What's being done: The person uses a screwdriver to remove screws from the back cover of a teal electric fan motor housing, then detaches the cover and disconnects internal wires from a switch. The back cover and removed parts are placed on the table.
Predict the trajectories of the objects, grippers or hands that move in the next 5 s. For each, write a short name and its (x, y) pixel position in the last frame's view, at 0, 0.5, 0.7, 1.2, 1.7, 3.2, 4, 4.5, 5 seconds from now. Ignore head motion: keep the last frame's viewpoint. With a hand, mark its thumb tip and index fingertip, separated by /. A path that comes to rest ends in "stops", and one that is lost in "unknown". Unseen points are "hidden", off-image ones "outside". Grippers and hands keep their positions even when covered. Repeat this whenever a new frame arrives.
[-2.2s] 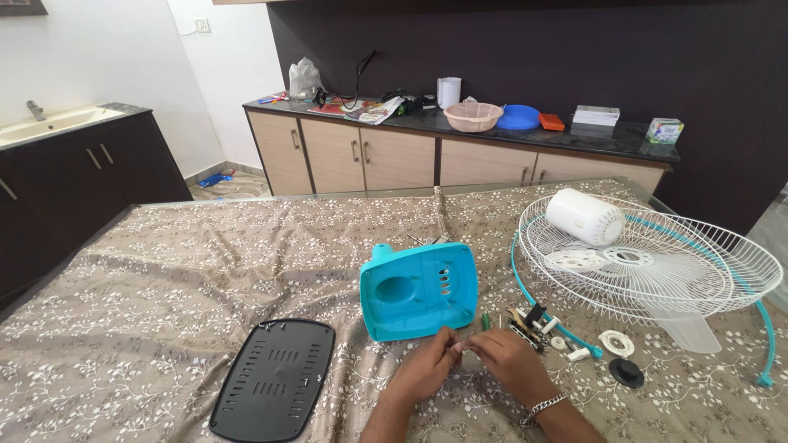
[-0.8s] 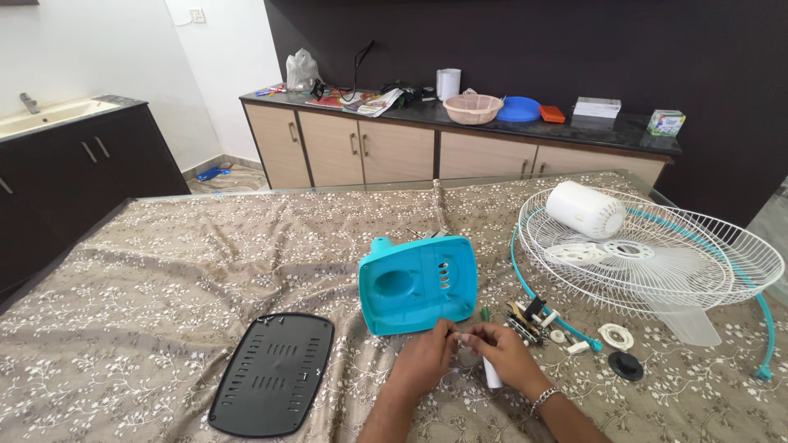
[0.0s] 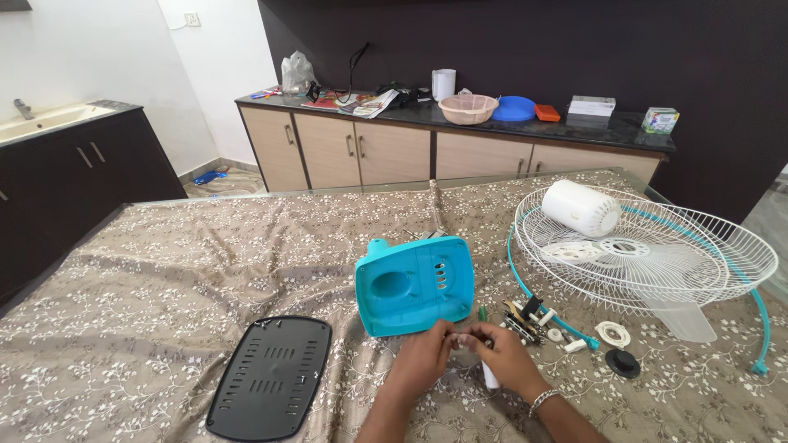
left hand: (454, 339)/(451, 333) (452, 333)/(451, 346) (452, 336)/(451, 345) (451, 335)/(449, 333) (452, 336)/(450, 347) (452, 337)/(450, 338) (452, 333)/(451, 333) (454, 337)/(452, 340) (444, 324)/(453, 329)
right hand: (465, 341)/(464, 339) (473, 344)/(471, 334) (472, 346)/(470, 336) (466, 341)/(465, 339) (470, 346)/(466, 335) (467, 343)/(467, 341) (465, 339)/(463, 340) (467, 345)/(467, 335) (458, 371)/(453, 363)

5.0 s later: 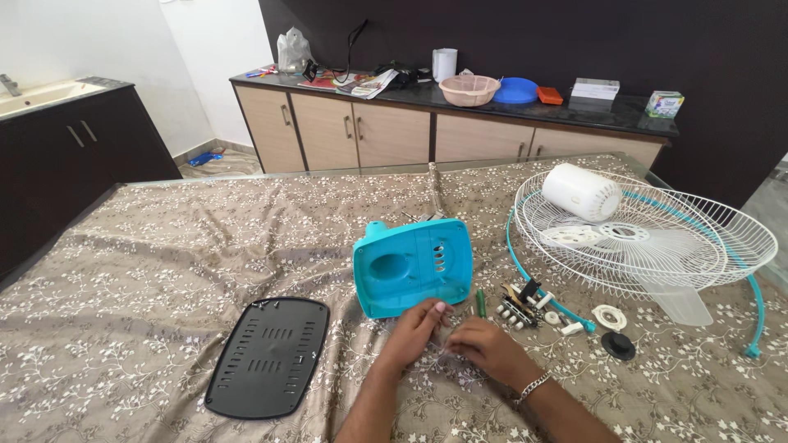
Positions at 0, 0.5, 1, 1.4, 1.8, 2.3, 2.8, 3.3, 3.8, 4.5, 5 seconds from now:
left hand: (442, 307)/(451, 312) (455, 327)/(458, 318) (455, 329)/(458, 323) (450, 323)/(454, 319) (451, 322)/(454, 318) (450, 319)/(449, 316) (445, 311)/(447, 309) (443, 308)/(453, 322) (449, 320)/(449, 315) (449, 318)/(446, 329) (447, 314)/(448, 315)
right hand: (456, 353)/(451, 345) (454, 361)/(447, 358) (453, 369)/(446, 369) (445, 357)/(454, 347) (455, 333)/(453, 313) (461, 324)/(459, 327) (465, 318)/(462, 321) (465, 329)/(467, 321) (463, 326)/(460, 326) (463, 332)/(465, 323) (460, 322)/(457, 321)

